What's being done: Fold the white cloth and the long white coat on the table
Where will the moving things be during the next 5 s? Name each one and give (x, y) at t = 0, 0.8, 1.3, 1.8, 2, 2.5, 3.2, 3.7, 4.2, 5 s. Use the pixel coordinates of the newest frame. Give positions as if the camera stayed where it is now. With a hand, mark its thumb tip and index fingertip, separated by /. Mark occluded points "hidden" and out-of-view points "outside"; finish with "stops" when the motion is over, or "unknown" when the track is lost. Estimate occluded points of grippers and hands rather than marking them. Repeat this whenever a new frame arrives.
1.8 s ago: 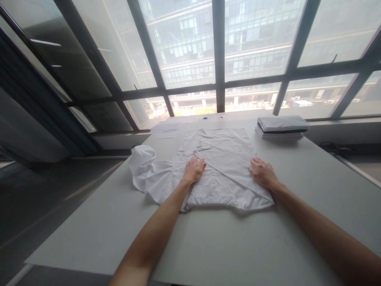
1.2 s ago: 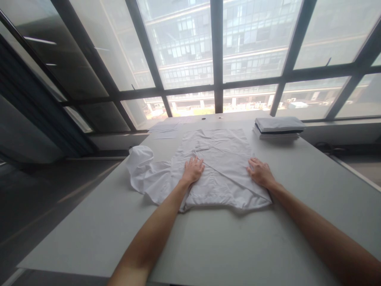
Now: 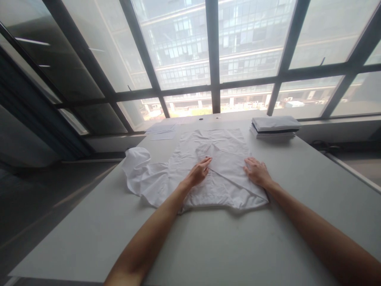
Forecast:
left hand: (208, 168)/(213, 158) (225, 186)/(237, 175) (221, 181)/(227, 171) (222, 182)/(228, 177) (222, 182)/(228, 178) (223, 182)/(229, 178) (209, 175)/(206, 165) (207, 175)/(201, 164) (207, 184)/(207, 179) (224, 204)/(213, 213)
right hand: (245, 167)/(244, 161) (233, 173)/(227, 169) (297, 152)/(290, 151) (268, 158)/(272, 157) (278, 158)/(283, 159) (245, 171)/(243, 161) (250, 165)/(249, 158) (235, 175)/(235, 166) (228, 177)/(232, 180) (229, 183)/(232, 198)

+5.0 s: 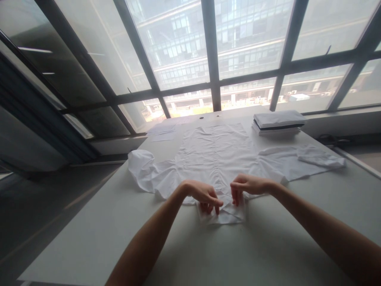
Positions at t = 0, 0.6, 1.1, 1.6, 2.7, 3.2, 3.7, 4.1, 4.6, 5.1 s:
left hand: (225, 206)/(214, 215) (224, 180)/(225, 173) (224, 180)/(225, 171) (223, 180)/(226, 173) (200, 186)/(206, 178) (197, 194)/(207, 183) (197, 195)/(206, 184) (198, 194)/(205, 185) (205, 179)/(210, 174) (205, 183)/(210, 178)
right hand: (230, 184)/(234, 199) (226, 184)/(222, 172) (245, 166)/(245, 157) (239, 173)/(235, 166) (241, 175)/(237, 169) (243, 180)/(237, 171) (242, 179)/(237, 171) (242, 178)/(238, 172) (234, 173)/(229, 167) (236, 177)/(229, 172)

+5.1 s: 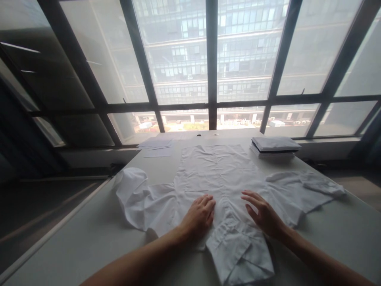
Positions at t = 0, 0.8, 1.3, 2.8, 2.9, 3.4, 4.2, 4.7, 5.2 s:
right hand: (248, 206)/(239, 199) (240, 202)/(234, 196) (237, 176)/(231, 176) (253, 171)/(252, 168) (254, 171)/(252, 168) (252, 172)/(252, 169) (238, 178)/(233, 179) (259, 168)/(251, 167) (237, 179)/(230, 181)

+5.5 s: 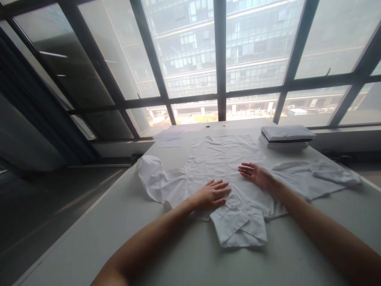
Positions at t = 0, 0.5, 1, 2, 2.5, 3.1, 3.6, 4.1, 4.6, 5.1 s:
left hand: (226, 202)/(232, 191) (209, 180)/(204, 172) (209, 181)/(205, 172) (209, 181)/(205, 172) (209, 181)/(205, 172) (209, 181)/(205, 172) (213, 182)/(214, 169) unknown
right hand: (248, 165)/(243, 164) (247, 166)/(243, 163) (247, 166)/(243, 164) (247, 167)/(243, 164) (247, 167)/(243, 164) (251, 165)/(247, 161) (262, 163)/(262, 158) (244, 169)/(241, 164) (238, 171)/(237, 169) (239, 170)/(238, 169)

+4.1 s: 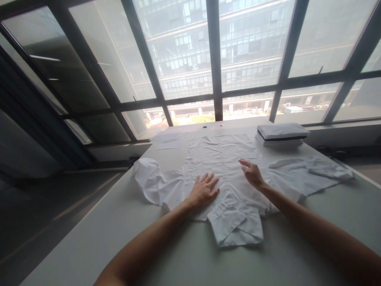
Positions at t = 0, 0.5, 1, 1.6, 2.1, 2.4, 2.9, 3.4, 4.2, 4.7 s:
right hand: (241, 168)/(237, 163) (235, 170)/(234, 169) (236, 169)/(235, 168) (242, 165)/(239, 163) (269, 155)/(258, 152) (249, 162)/(236, 163) (293, 173)/(277, 167) (271, 178)/(255, 177) (237, 172)/(234, 167) (233, 172)/(231, 167)

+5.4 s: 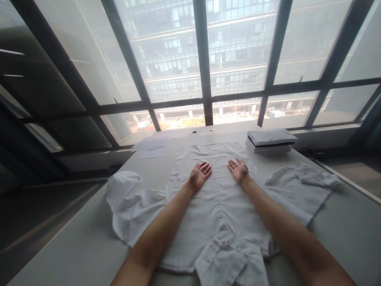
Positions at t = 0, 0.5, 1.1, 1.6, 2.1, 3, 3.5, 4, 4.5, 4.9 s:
long white coat: (218, 196) (217, 196) (217, 201) (218, 204) (218, 205) (219, 204) (219, 202) (220, 204) (219, 202) (219, 207)
left hand: (200, 163)/(204, 162) (181, 159)/(184, 155) (176, 154)/(177, 152) (201, 148)/(202, 147) (205, 150)/(206, 149) (199, 150)/(202, 151) (179, 144)/(180, 141) (197, 149)/(198, 147) (191, 145)/(199, 142) (185, 145)/(190, 143)
right hand: (240, 160)/(234, 156) (246, 152)/(239, 149) (250, 146)/(243, 145) (226, 147)/(219, 147) (220, 146)/(215, 149) (220, 144)/(214, 149) (233, 136)/(227, 136) (230, 144)/(222, 143) (228, 137)/(220, 138) (235, 137)/(229, 137)

